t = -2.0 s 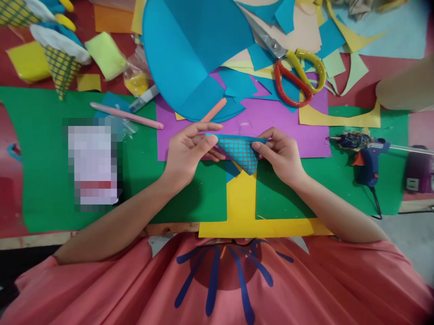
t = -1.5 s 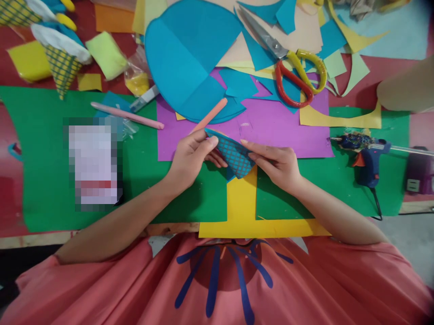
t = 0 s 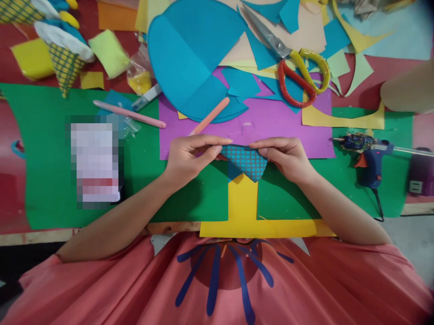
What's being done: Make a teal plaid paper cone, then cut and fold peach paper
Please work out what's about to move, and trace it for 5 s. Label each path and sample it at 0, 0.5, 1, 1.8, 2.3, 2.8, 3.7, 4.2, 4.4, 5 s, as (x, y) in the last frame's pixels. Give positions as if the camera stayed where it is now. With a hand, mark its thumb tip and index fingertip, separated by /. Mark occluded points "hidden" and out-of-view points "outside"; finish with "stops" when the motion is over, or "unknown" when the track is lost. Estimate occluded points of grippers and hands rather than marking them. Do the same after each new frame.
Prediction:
teal plaid paper cone: (246, 161) (247, 163) (249, 175) (250, 173) (248, 172) (248, 172) (250, 175) stops
left hand: (222, 146)/(229, 143) (218, 148)/(231, 153) (224, 157)/(236, 162) (231, 151)/(231, 154) (230, 149)/(231, 154) (233, 149)/(231, 158) (238, 156)/(234, 160) stops
right hand: (256, 151)/(248, 145) (260, 150)/(256, 150) (240, 159)/(236, 163) (244, 159)/(240, 163) (244, 159)/(241, 164) (244, 159)/(240, 164) (244, 160)/(239, 165) (240, 161)/(237, 162) stops

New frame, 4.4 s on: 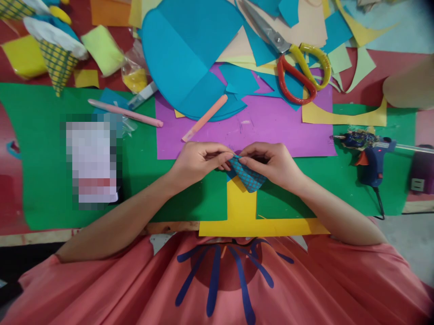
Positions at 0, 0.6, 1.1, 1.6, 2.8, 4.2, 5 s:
teal plaid paper cone: (248, 175) (247, 175) (249, 173) (248, 172) (246, 148) (247, 156) (247, 154)
left hand: (238, 154)/(234, 160) (239, 155)/(234, 161) (233, 151)/(234, 152) (234, 153)/(234, 155) (224, 146)/(227, 140) (232, 158)/(244, 152) (233, 157)/(240, 147)
right hand: (239, 160)/(237, 161) (238, 160)/(236, 161) (240, 159)/(236, 160) (240, 159)/(235, 161) (253, 136)/(257, 146) (246, 145)/(245, 152) (249, 143)/(247, 149)

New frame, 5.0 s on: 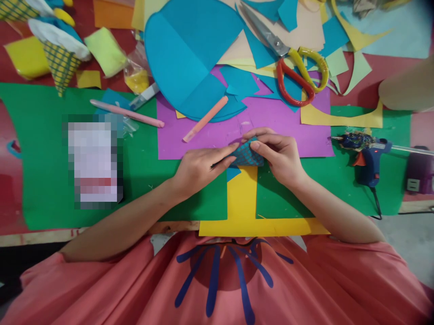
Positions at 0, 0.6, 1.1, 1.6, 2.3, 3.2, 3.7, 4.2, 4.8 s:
teal plaid paper cone: (247, 154) (247, 154) (250, 141) (239, 142) (233, 168) (240, 159) (241, 158) (242, 160) (237, 151)
blue hot glue gun: (367, 151) (367, 151) (367, 151) (367, 151) (367, 151) (367, 151) (367, 151) (351, 142) (309, 118)
left hand: (233, 157)/(241, 148) (233, 154)/(239, 149) (236, 149)/(234, 139) (223, 118)/(227, 135) (247, 145)/(231, 155) (247, 147)/(234, 156) (243, 145)/(234, 155) (245, 149)/(229, 158) (237, 145)/(239, 134)
right hand: (249, 144)/(247, 150) (251, 141)/(249, 147) (265, 124)/(264, 134) (243, 160)/(241, 160) (227, 142)/(238, 142) (260, 121)/(259, 133) (358, 167)/(374, 165) unknown

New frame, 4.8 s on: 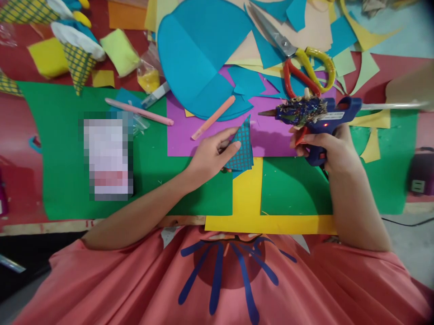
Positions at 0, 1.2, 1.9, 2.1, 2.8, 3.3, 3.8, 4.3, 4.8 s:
blue hot glue gun: (317, 119) (308, 128) (307, 130) (306, 130) (305, 132) (304, 132) (305, 131) (302, 133) (300, 136)
left hand: (243, 144)/(246, 133) (243, 146)/(246, 129) (242, 145)/(246, 129) (242, 144)/(245, 128) (239, 143)/(242, 126) (241, 143)/(242, 126) (240, 145)/(244, 127) (240, 142)/(242, 125) (240, 139)/(241, 122)
right hand: (300, 139)/(301, 135) (282, 140)/(289, 146) (281, 142)/(289, 147) (281, 143)/(289, 147) (281, 145)/(288, 149) (281, 146)/(288, 149) (282, 145)/(289, 148) (280, 148)/(286, 148) (278, 148)/(286, 148)

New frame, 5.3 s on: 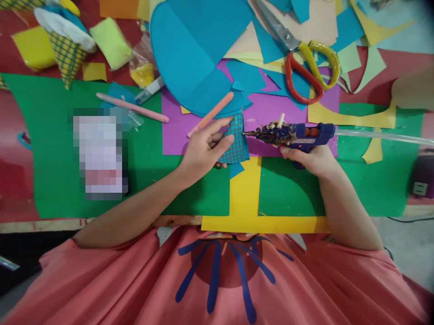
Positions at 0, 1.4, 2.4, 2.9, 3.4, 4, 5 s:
teal plaid paper cone: (235, 141) (231, 134) (228, 132) (226, 129) (225, 127) (223, 125) (229, 124)
blue hot glue gun: (298, 137) (294, 141) (291, 143) (290, 143) (289, 144) (290, 145) (368, 149)
left hand: (235, 136)/(237, 119) (231, 129)/(232, 112) (225, 125)/(227, 106) (223, 121)/(227, 105) (223, 120)/(226, 104) (220, 117)/(221, 101) (227, 122)/(221, 117)
right hand: (276, 149)/(286, 152) (273, 153)/(279, 150) (273, 155)/(272, 151) (273, 156)/(272, 151) (273, 156)/(272, 153) (273, 158)/(272, 155) (390, 147)/(392, 153)

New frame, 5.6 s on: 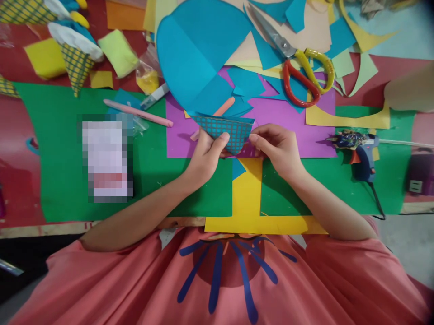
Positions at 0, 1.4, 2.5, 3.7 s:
teal plaid paper cone: (229, 133) (248, 149) (240, 168) (243, 166)
left hand: (230, 132)/(230, 114) (235, 125)/(227, 126) (237, 140)/(228, 145) (234, 143)/(229, 144)
right hand: (246, 133)/(247, 139) (264, 141)/(264, 141) (264, 157)/(259, 155) (265, 150)/(261, 153)

